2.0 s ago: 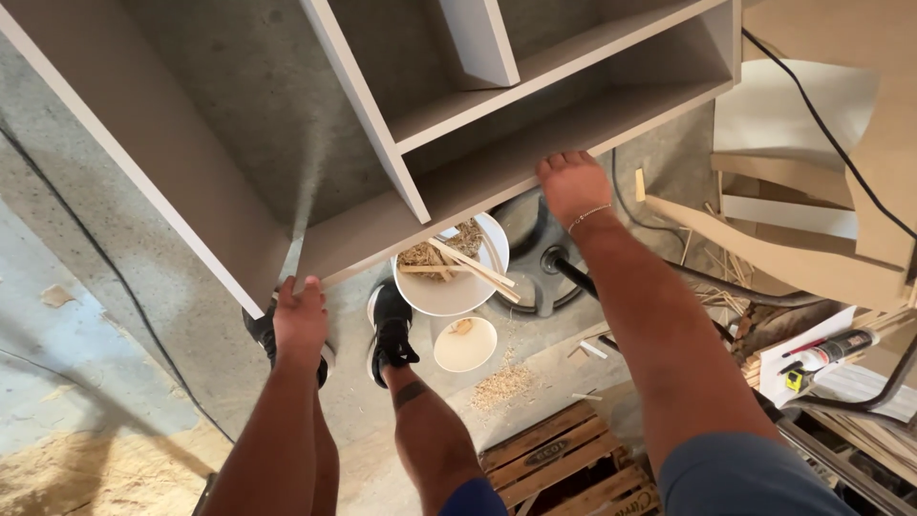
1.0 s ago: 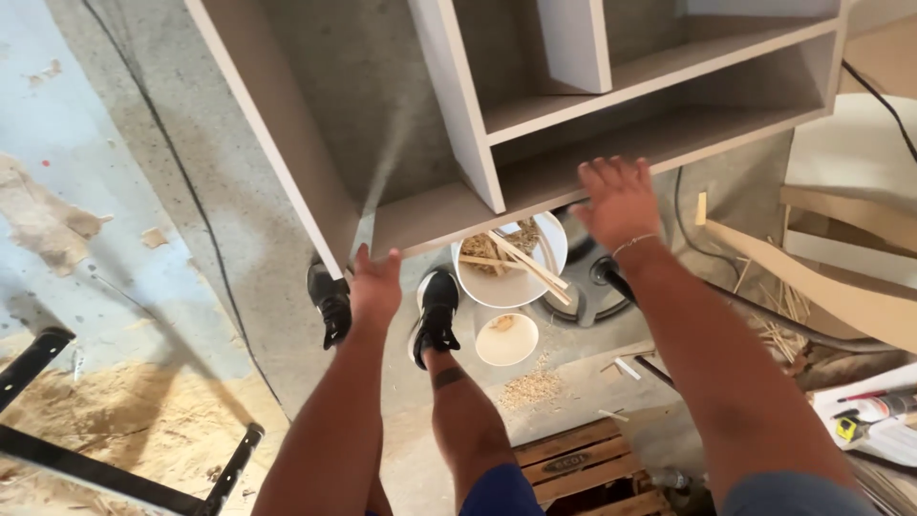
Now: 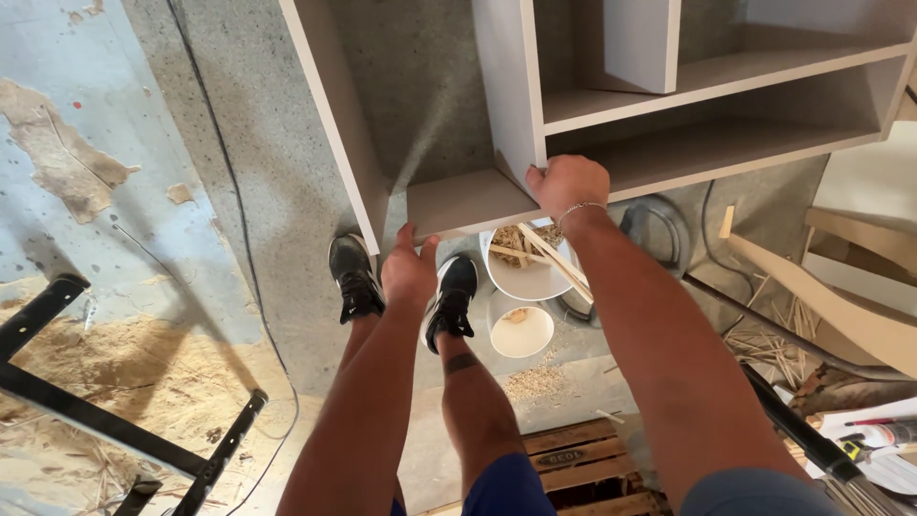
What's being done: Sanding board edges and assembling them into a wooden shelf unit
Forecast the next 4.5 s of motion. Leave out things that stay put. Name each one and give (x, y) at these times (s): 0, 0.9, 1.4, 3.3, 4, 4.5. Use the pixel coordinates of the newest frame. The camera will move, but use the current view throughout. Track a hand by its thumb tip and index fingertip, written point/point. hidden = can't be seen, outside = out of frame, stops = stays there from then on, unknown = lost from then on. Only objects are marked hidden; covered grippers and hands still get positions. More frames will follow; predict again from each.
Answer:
right hand: (531, 170)/(550, 183) (529, 172)/(549, 186) (527, 176)/(547, 189) (586, 406)/(612, 369) (481, 221)/(507, 243) unknown

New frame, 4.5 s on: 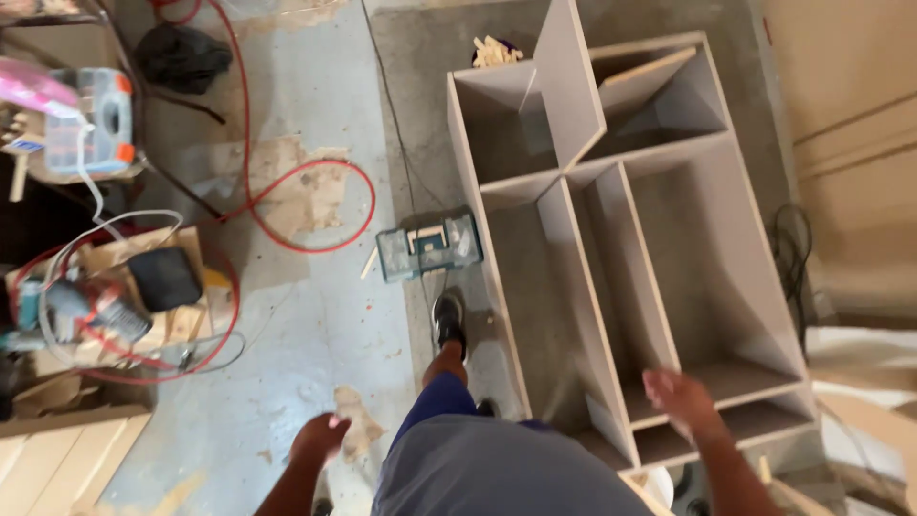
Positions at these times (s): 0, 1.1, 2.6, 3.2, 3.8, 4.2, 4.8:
short grey rectangular panel: (569, 83) (569, 83) (483, 99) (443, 110) (450, 143) (447, 140) (455, 144)
left hand: (350, 418)/(334, 417) (393, 276)/(393, 286) (479, 330)/(468, 341) (488, 329)/(469, 338) (490, 334)/(479, 341) (486, 333)/(479, 345) (495, 334)/(487, 348)
right hand: (648, 378)/(647, 391) (616, 119)/(628, 124) (493, 78)/(502, 83) (440, 99)/(452, 108) (447, 135)/(456, 139) (451, 132)/(458, 135) (460, 169)/(475, 172)

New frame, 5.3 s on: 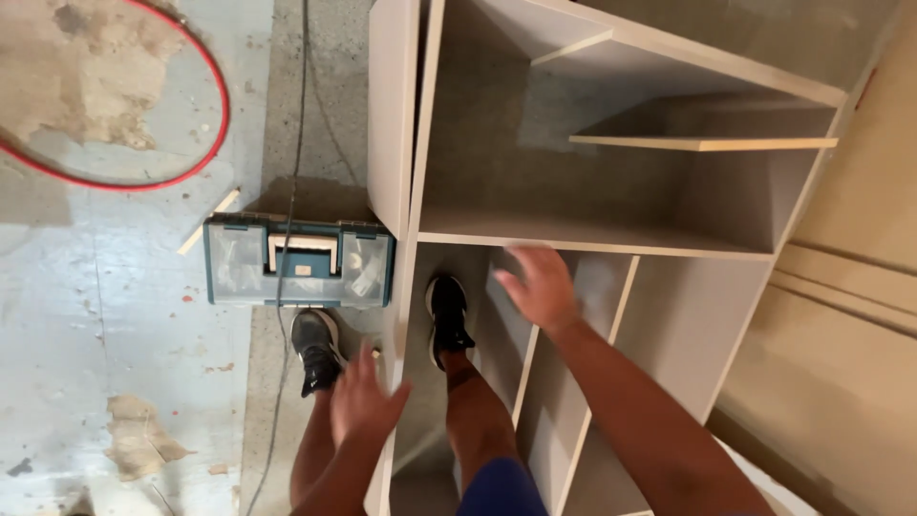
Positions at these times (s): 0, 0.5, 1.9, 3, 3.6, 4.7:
long grey shelf board: (595, 236) (595, 236) (595, 236) (593, 237) (604, 237) (715, 321)
left hand: (409, 382)/(363, 349) (424, 272)/(390, 223) (412, 178)/(384, 168) (444, 235)/(442, 232) (444, 235)/(442, 235) (483, 332)/(480, 328)
right hand: (500, 274)/(509, 250) (423, 231)/(426, 201) (420, 242)/(427, 205) (617, 255)/(615, 251) (629, 256)/(629, 255) (741, 330)/(743, 329)

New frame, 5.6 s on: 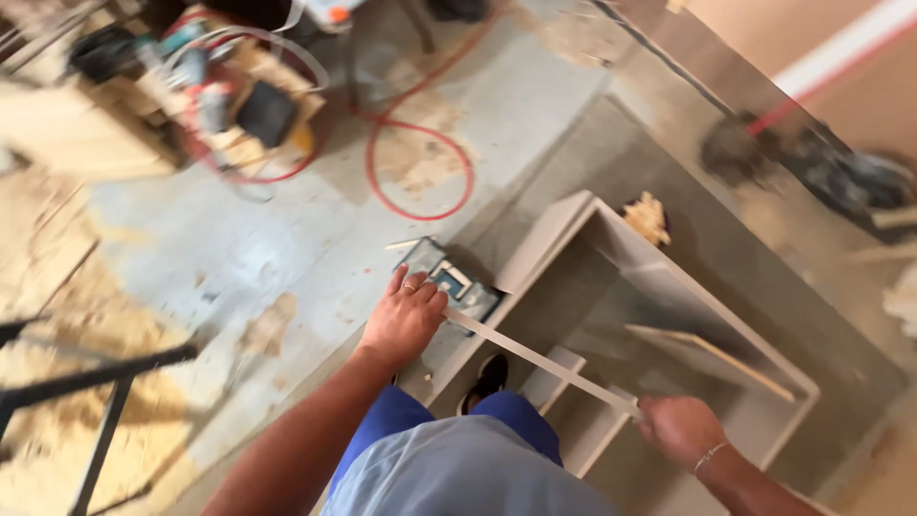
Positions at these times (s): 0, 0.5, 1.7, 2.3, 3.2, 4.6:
long grey shelf board: (542, 363) (377, 362) outside outside outside outside
left hand: (437, 313)/(435, 305) (246, 339)/(227, 330) outside outside outside outside
right hand: (642, 424)/(652, 417) (519, 393)/(535, 382) (148, 301)/(140, 280) (114, 359)/(115, 342) outside/(4, 508) outside

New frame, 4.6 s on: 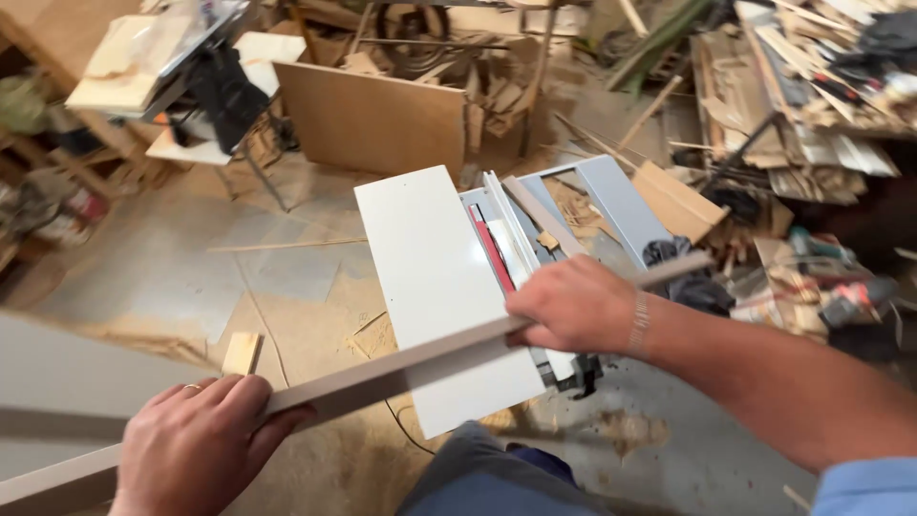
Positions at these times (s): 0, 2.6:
long grey shelf board: (387, 376) (279, 427)
right hand: (513, 338)/(543, 321) (534, 343)/(530, 333)

